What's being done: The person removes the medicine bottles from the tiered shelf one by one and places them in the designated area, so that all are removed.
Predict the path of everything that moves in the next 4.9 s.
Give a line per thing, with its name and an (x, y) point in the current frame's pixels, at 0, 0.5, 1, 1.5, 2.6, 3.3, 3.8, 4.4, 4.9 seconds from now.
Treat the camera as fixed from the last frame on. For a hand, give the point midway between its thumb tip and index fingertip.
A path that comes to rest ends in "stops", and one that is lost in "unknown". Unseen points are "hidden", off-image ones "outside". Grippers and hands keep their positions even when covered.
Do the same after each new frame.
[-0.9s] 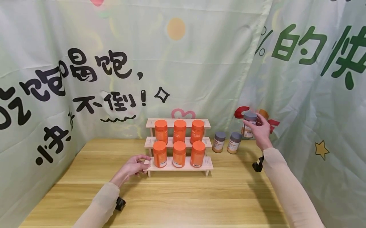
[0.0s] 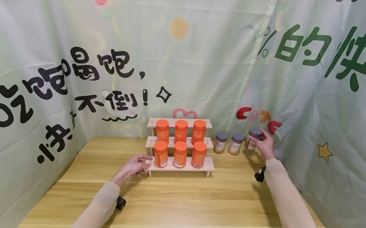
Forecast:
right hand: (258, 133) (257, 138) (256, 139) (256, 139) (258, 138) (261, 134) (252, 133) (237, 135) (225, 135)

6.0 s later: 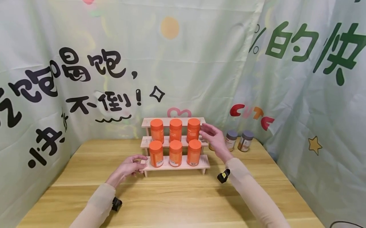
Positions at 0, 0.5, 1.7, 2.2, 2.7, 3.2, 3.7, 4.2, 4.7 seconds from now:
orange medicine bottle: (193, 130) (193, 130) (195, 128) (201, 126) (209, 127) (217, 135) (217, 143) (218, 149) (218, 150)
right hand: (204, 128) (199, 125) (199, 123) (205, 120) (213, 120) (220, 127) (220, 137) (222, 144) (222, 144)

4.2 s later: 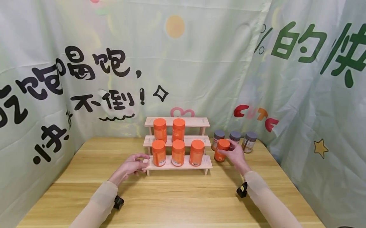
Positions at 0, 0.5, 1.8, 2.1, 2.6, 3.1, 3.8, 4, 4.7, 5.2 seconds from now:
right hand: (225, 145) (226, 145) (227, 145) (226, 145) (228, 140) (227, 133) (209, 129) (203, 128) (187, 126) (182, 125)

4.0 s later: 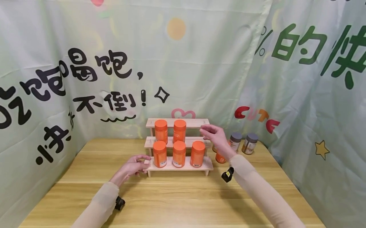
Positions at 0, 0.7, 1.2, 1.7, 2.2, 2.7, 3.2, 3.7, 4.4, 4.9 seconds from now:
orange medicine bottle: (180, 131) (180, 131) (179, 131) (179, 131) (183, 128) (194, 124) (204, 124) (215, 125) (225, 129) (231, 134)
right hand: (204, 129) (188, 127) (183, 126) (181, 126) (184, 121) (195, 116) (207, 116) (217, 115) (228, 120) (235, 125)

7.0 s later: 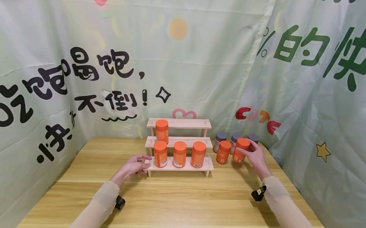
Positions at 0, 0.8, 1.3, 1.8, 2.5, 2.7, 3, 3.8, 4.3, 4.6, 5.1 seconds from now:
right hand: (245, 143) (244, 148) (244, 148) (244, 148) (245, 148) (245, 148) (245, 148) (252, 141) (247, 140) (237, 139) (221, 135)

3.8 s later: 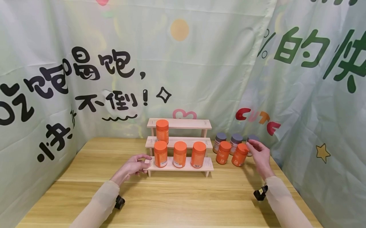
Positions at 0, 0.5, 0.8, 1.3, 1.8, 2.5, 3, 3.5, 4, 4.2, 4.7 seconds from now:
right hand: (252, 142) (247, 141) (237, 140) (221, 135) (208, 133) (192, 129) (180, 130) (171, 127) (166, 126) stops

